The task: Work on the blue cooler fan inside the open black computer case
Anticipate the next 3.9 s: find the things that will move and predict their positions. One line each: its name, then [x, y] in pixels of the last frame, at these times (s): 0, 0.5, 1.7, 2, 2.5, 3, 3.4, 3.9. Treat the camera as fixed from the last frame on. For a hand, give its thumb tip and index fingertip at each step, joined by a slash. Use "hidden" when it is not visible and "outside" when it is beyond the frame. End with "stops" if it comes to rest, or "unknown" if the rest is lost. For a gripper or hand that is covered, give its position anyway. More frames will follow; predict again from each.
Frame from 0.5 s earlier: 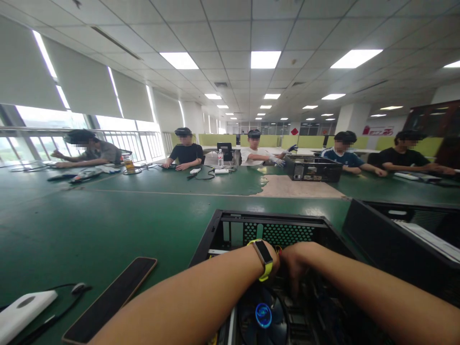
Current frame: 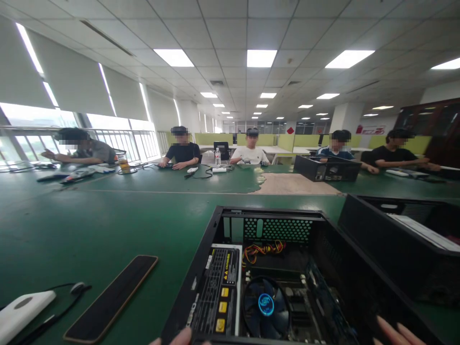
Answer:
open black computer case with black fan and blue logo: [262, 205] [254, 162] stops
open black computer case with teal fan: [406, 241] [406, 241] [294, 265] [292, 258] [287, 264] [260, 297] [263, 302] [262, 303]

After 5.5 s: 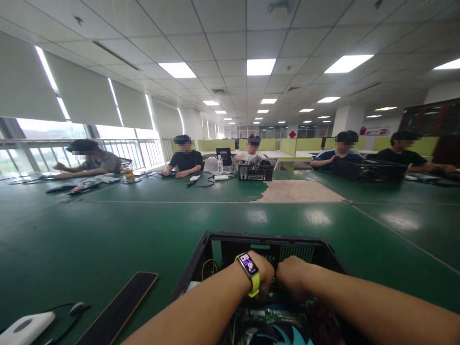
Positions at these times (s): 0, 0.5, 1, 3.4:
open black computer case with teal fan: [262, 292] [267, 302] [271, 311] [271, 303]
right hand: [295, 303]/[288, 295] [296, 308]/[285, 289] [290, 314]/[281, 289] [298, 306]/[291, 291]

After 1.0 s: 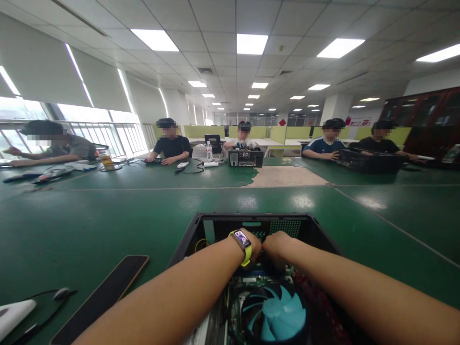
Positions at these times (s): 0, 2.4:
right hand: [276, 280]/[268, 261] [283, 273]/[277, 262]

